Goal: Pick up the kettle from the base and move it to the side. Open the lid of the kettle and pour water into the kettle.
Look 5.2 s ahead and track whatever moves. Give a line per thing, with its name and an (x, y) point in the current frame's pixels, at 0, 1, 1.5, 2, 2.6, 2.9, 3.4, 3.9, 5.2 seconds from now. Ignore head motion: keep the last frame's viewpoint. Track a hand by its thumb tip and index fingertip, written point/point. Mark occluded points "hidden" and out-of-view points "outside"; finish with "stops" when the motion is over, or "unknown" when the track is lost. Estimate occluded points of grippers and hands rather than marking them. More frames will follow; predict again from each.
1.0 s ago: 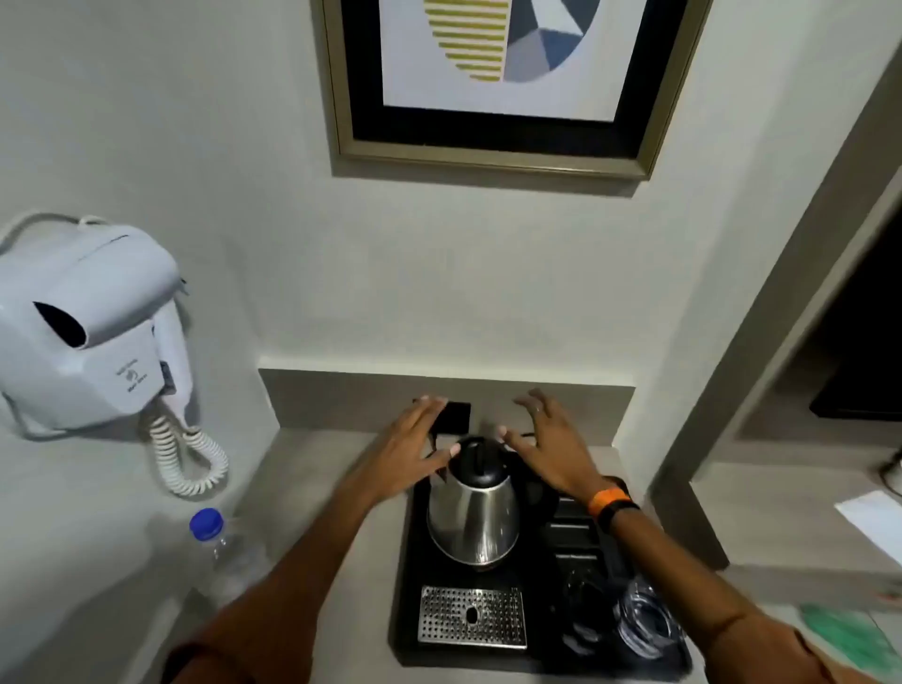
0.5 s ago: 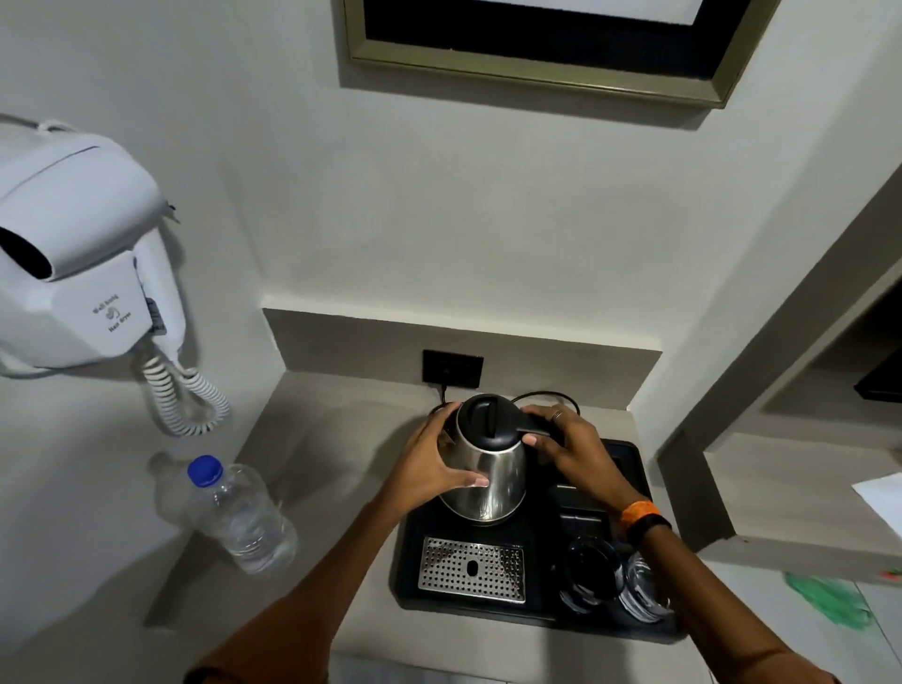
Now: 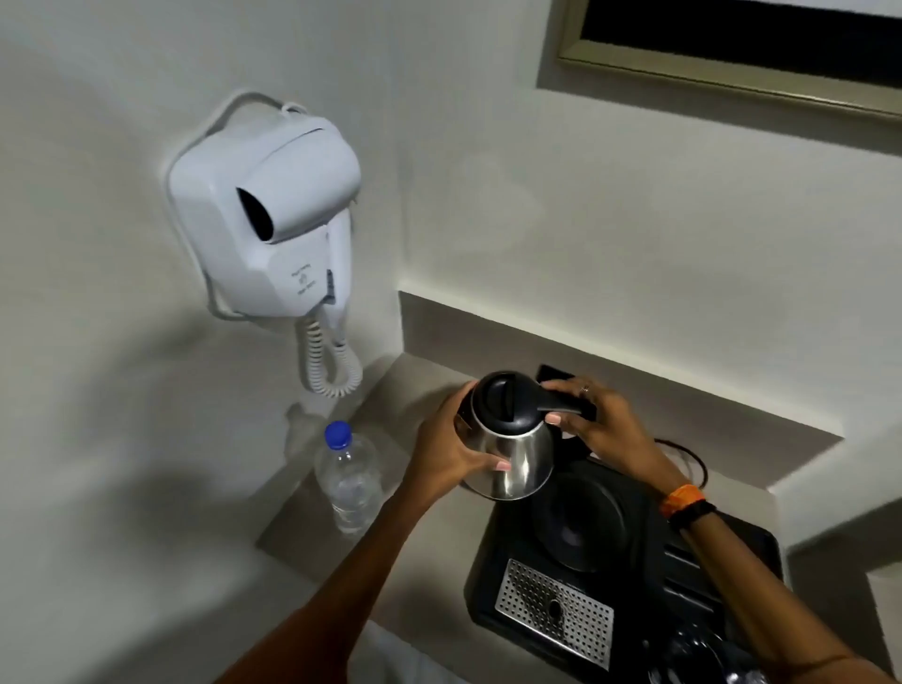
steel kettle with black lid and handle: (507, 439) (446, 439) (444, 438) (438, 440) (435, 440) (437, 439) (443, 438) stops
clear plastic water bottle: (350, 482) (350, 482) (350, 482) (350, 482) (350, 482) (348, 471) (373, 430) (350, 442) (350, 448)
blue bottle cap: (338, 434) (338, 434) (338, 434) (342, 435) (293, 441) (313, 429) (345, 412) hidden hidden
left hand: (512, 474)/(482, 393) (461, 455)/(409, 397) (457, 454)/(399, 404) (353, 426)/(348, 398) (311, 434)/(299, 413) (393, 486)/(331, 459) (382, 467)/(358, 423) (353, 450)/(354, 410) (354, 453)/(354, 413)
right hand: (555, 425)/(546, 393) (431, 402)/(445, 388) (458, 386)/(457, 366) (482, 380)/(468, 373) (482, 380)/(468, 376) (483, 380)/(472, 373) stops

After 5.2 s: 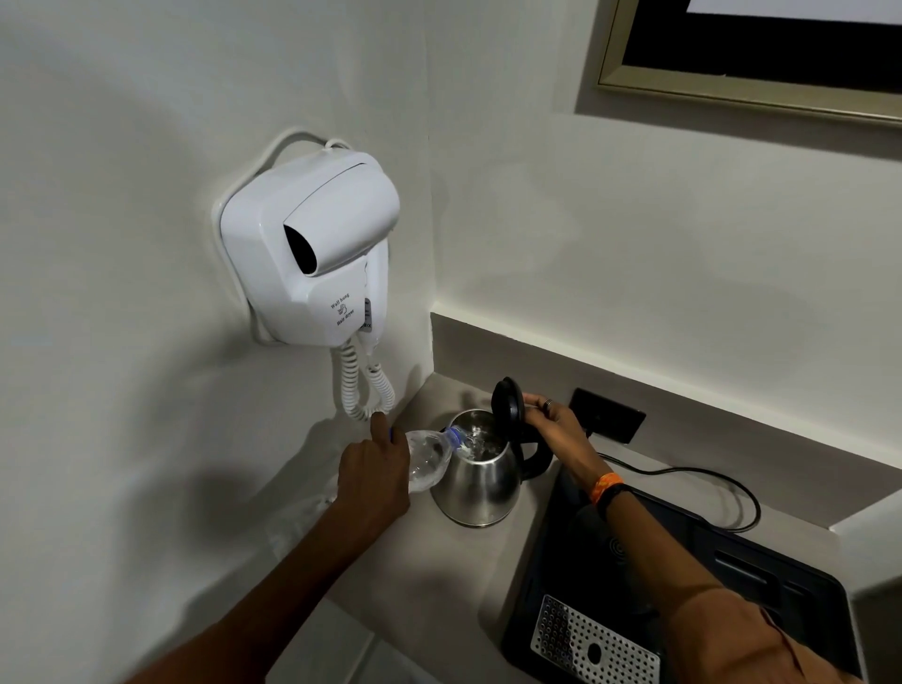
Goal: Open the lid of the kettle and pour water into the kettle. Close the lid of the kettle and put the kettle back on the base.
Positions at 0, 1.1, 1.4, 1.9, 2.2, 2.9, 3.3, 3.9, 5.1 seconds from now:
steel kettle with black lid and handle: (479, 470) (473, 469) (470, 470) (472, 468) (473, 468) (472, 470) (478, 467) (567, 473) (641, 540)
clear plastic water bottle: (383, 472) (385, 506) stops
blue bottle cap: hidden (333, 472) (377, 453) (379, 457) stops
left hand: (388, 480)/(388, 439) (373, 465)/(346, 440) (386, 445)/(391, 433) (383, 457)/(395, 448) (383, 469)/(377, 455) (362, 458)/(371, 436) (487, 484)/(466, 437) (578, 515)/(531, 417) (645, 587)/(603, 475)
right hand: (520, 411)/(511, 401) (522, 405)/(508, 402) (520, 405)/(502, 404) (504, 409)/(496, 407) (481, 421)/(489, 410) (488, 428)/(493, 412) (531, 452)/(523, 429) (639, 475)/(647, 440) (736, 538)/(724, 519)

